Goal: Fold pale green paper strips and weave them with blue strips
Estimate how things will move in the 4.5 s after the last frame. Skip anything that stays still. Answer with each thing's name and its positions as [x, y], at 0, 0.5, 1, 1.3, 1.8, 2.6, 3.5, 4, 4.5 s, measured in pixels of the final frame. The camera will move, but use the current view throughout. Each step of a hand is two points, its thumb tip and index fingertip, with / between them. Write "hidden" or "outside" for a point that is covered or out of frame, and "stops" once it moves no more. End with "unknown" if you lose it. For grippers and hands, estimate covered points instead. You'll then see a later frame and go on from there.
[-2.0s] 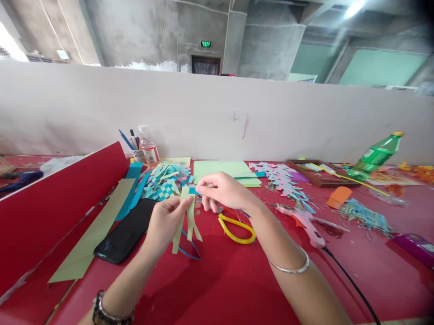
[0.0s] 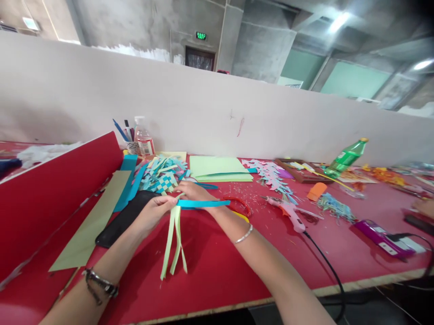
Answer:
blue and pale green woven paper piece: [178, 209] [178, 205] [186, 209] [189, 211] stops
pale green paper strip: [192, 194] [207, 189] [222, 184] [235, 191] [245, 207] [237, 201] [235, 196] [234, 198] [232, 199]
blue paper strip: [194, 215] [204, 208] stops
left hand: [178, 201]/[176, 206] [179, 199]/[177, 206] [186, 204]/[184, 206] [189, 208]/[189, 210] stops
right hand: [181, 197]/[176, 195] [181, 195]/[179, 196] [235, 181]/[229, 175] [248, 187]/[250, 184] [258, 178]/[247, 177] [256, 181]/[247, 178] [255, 180]/[249, 179] [253, 181]/[247, 179] [251, 183]/[242, 182]

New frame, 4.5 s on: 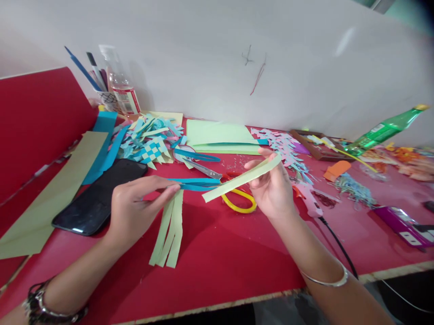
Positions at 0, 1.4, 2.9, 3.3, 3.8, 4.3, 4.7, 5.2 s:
blue and pale green woven paper piece: [176, 194] [182, 200] [171, 188] [169, 190] [169, 189] [167, 186] [169, 178] [183, 184]
pale green paper strip: [243, 179] [215, 205] [180, 199] [177, 207] [181, 205] [178, 203] [180, 193] [196, 199]
left hand: [177, 188]/[174, 192] [183, 194]/[183, 196] [167, 181]/[168, 184] [166, 180]/[169, 184] [165, 179]/[167, 182] [160, 178]/[163, 180] [158, 173]/[162, 177] [175, 175]/[178, 178]
right hand: [272, 155]/[258, 153] [225, 202]/[209, 182] [187, 168]/[170, 160] [181, 174]/[164, 169] [185, 182]/[168, 174] [181, 182]/[162, 172] [205, 174]/[205, 179] [193, 176]/[188, 183]

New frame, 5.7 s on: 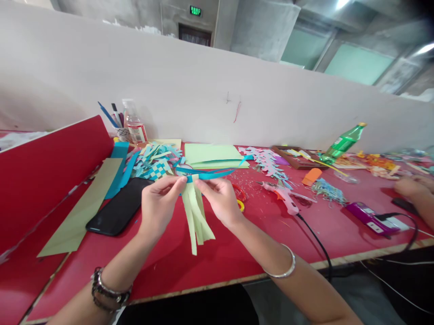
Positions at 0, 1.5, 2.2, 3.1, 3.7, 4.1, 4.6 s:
blue and pale green woven paper piece: [189, 185] [202, 207] [187, 235] [190, 237] [189, 237] [189, 238] [191, 235]
pale green paper strip: [199, 203] [220, 217] hidden [210, 223] [198, 230] [197, 229] [205, 221]
left hand: [185, 181]/[187, 185] [194, 211]/[193, 210] [182, 284]/[189, 248] [185, 301]/[189, 250] [187, 281]/[190, 248] [187, 259]/[187, 248] [192, 239]/[186, 243]
right hand: [195, 182]/[191, 183] [204, 203]/[204, 210] [190, 235]/[192, 237] [218, 212]/[221, 215] [198, 237]/[195, 231] [206, 228]/[201, 230] [220, 215]/[204, 213]

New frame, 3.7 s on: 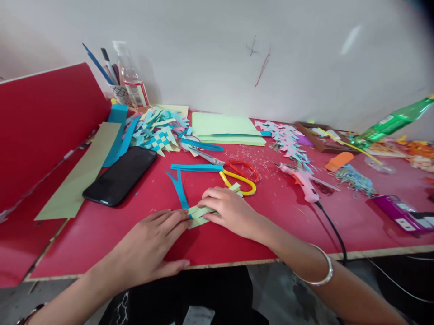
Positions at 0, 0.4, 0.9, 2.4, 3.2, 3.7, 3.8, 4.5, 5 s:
pale green paper strip: [201, 209] [201, 207] [210, 200] [214, 198] [214, 200] [214, 200] [215, 200] [214, 194] [203, 199]
left hand: [188, 258]/[192, 225] [188, 237]/[189, 225] [195, 218]/[188, 220] [189, 204]/[186, 201] [194, 205]/[192, 202] [193, 205]/[191, 201] [193, 206]/[190, 201] [194, 205]/[194, 200] [194, 204]/[184, 213]
right hand: [202, 216]/[199, 208] [211, 207]/[205, 208] [228, 195]/[210, 191] [221, 198]/[221, 195] [223, 195]/[221, 195] [225, 192]/[222, 196] [225, 190]/[222, 195] [224, 182]/[220, 181] [212, 195]/[204, 191]

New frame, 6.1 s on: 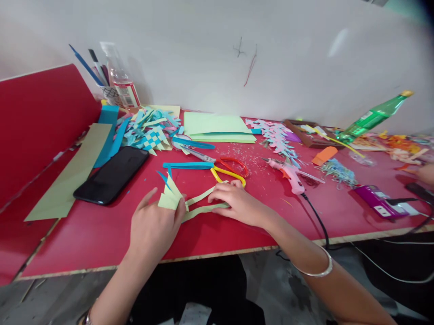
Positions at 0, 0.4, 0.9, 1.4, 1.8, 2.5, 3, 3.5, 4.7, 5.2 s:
pale green paper strip: [201, 197] [200, 197] [186, 183] [180, 191] [202, 196] [195, 199] [204, 194] stops
blue paper strip: [189, 165] [189, 165] [189, 165] [189, 165] [189, 165] [189, 165] [187, 167] [194, 160] [198, 240] [201, 246]
left hand: [183, 200]/[172, 211] [183, 201]/[171, 214] [186, 203]/[184, 199] [188, 204]/[179, 213] [182, 202]/[178, 207] [187, 202]/[176, 212] [182, 201]/[174, 213] [180, 200]/[172, 215] [186, 213]/[183, 202] [179, 219]/[184, 215]
right hand: [211, 211]/[208, 206] [203, 211]/[204, 210] [202, 195]/[200, 202] [192, 194]/[189, 197] [205, 197]/[205, 190] [193, 189]/[191, 193] [203, 169]/[200, 165] [207, 163]/[209, 163] [200, 238]/[187, 237] [201, 236]/[187, 236]

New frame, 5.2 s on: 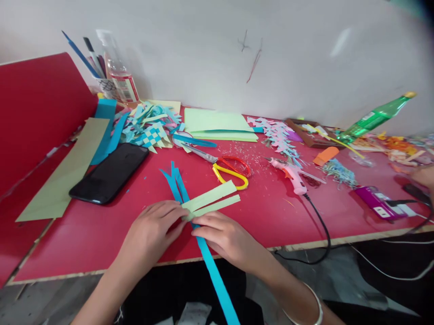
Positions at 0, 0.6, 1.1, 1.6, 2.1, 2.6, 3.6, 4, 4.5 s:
pale green paper strip: [209, 196] [203, 199] [201, 199] [199, 199] [205, 196] [208, 194] [225, 187] stops
blue paper strip: [203, 247] [202, 240] [201, 240] [201, 240] [202, 241] [201, 241] [186, 195] [185, 191] [184, 188]
left hand: [181, 220]/[186, 215] [181, 216]/[184, 206] [182, 217]/[186, 203] [180, 217]/[185, 203] [187, 212]/[181, 210] [178, 200]/[181, 206] [181, 204]/[182, 204] [187, 215]/[187, 208] [184, 216]/[182, 203]
right hand: [204, 238]/[190, 237] [216, 200]/[210, 194] [213, 200]/[209, 201] [207, 203]/[209, 202] [187, 210]/[190, 212] [224, 270]/[196, 227] [193, 226]/[193, 211] [194, 226]/[192, 217] [191, 221]/[189, 211]

